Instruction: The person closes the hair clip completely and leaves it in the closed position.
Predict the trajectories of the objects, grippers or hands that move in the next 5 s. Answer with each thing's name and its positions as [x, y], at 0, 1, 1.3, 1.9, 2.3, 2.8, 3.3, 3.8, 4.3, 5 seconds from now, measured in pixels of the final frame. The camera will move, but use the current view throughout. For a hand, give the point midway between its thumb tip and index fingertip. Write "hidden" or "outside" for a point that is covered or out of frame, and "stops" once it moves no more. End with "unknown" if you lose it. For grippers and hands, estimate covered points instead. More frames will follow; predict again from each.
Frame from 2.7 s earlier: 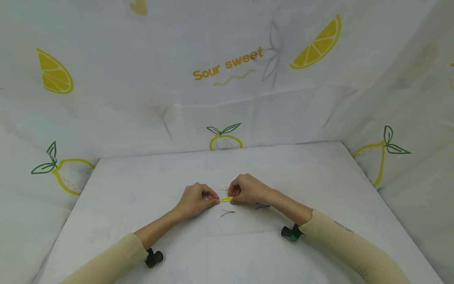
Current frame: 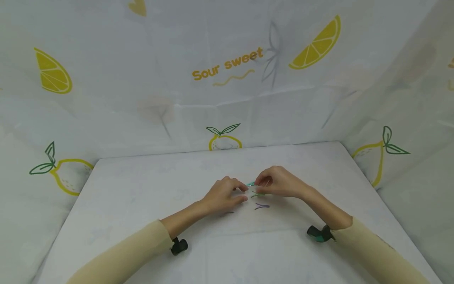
green snap hair clip: [258, 195] [256, 194] [256, 194] [256, 194] [255, 191] [254, 184] [252, 184] stops

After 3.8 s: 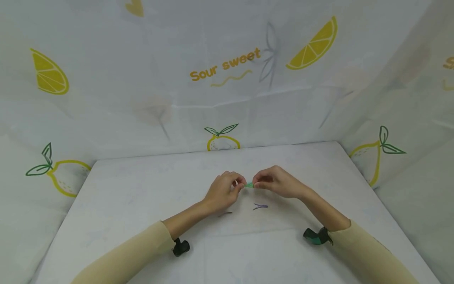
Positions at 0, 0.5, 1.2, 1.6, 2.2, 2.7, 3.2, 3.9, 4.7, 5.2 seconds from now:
green snap hair clip: [249, 185] [248, 185] [248, 186] [248, 186] [249, 185] [250, 187] [251, 190] [251, 194] stops
left hand: [250, 187] [249, 186] [251, 190] [251, 190] [249, 189] [249, 192] [250, 194] [250, 199] stops
right hand: [260, 187] [259, 188] [259, 189] [258, 187] [259, 187] [260, 190] [262, 193] [262, 197] stops

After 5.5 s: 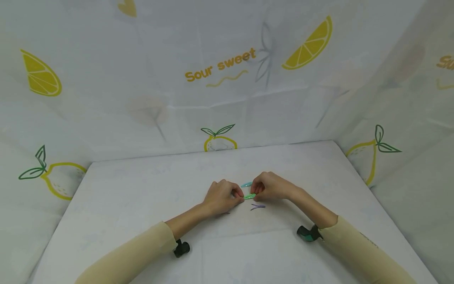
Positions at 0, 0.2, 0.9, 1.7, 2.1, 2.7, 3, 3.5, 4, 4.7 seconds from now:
pink snap hair clip: [227, 213] [227, 213] [227, 213] [227, 213] [227, 213] [223, 214] [223, 214] [222, 209] [221, 200] [218, 196]
left hand: [248, 200] [249, 201] [246, 199] [227, 206] [224, 213] [223, 217] [223, 217] [222, 212] [222, 205] [219, 199]
right hand: [260, 199] [260, 198] [258, 199] [239, 203] [235, 211] [236, 215] [235, 216] [235, 210] [233, 201] [230, 198]

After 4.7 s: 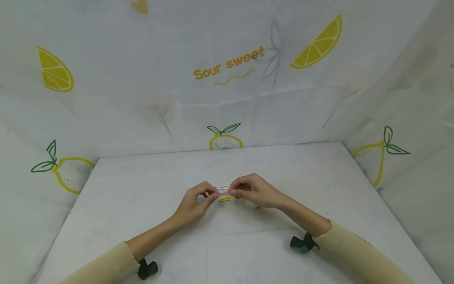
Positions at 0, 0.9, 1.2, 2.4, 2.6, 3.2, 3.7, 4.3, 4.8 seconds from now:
pink snap hair clip: [224, 194] [225, 194] [226, 195] [226, 196] [227, 197] [226, 200] [226, 203] [227, 205] [228, 207]
left hand: [224, 197] [225, 197] [226, 199] [225, 199] [225, 200] [223, 204] [223, 206] [223, 208] [224, 210]
right hand: [236, 196] [236, 196] [237, 196] [236, 199] [236, 200] [236, 203] [238, 207] stops

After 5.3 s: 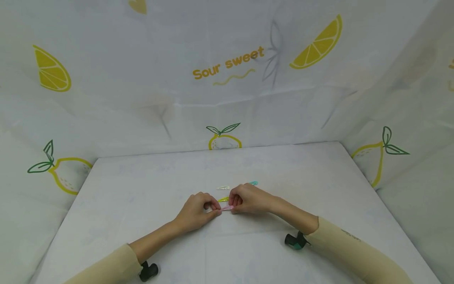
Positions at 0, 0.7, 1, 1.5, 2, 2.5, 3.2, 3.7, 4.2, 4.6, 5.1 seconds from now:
purple snap hair clip: [257, 208] [257, 208] [257, 208] [257, 208] [257, 208] [257, 208] [260, 206] [259, 207] [256, 205] [254, 200] [250, 197]
left hand: [225, 213] [225, 212] [226, 212] [229, 208] [243, 209] [258, 209] [261, 209] [262, 211] [260, 208] [256, 203] [252, 201]
right hand: [237, 211] [237, 211] [238, 210] [243, 205] [253, 203] [264, 204] [269, 208] [269, 207] [267, 205] [264, 201] [259, 198]

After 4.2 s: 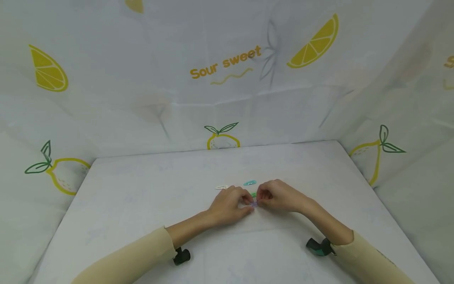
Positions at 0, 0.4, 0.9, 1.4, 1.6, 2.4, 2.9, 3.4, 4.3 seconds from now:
purple snap hair clip: [255, 204] [252, 199] [248, 196] [246, 194] [246, 195] [246, 196] [246, 195] [248, 195] [250, 198]
left hand: [258, 207] [254, 202] [250, 200] stops
right hand: [265, 204] [262, 200] [258, 197] [257, 197] [258, 198] [257, 199] [256, 196] [257, 198] [261, 200]

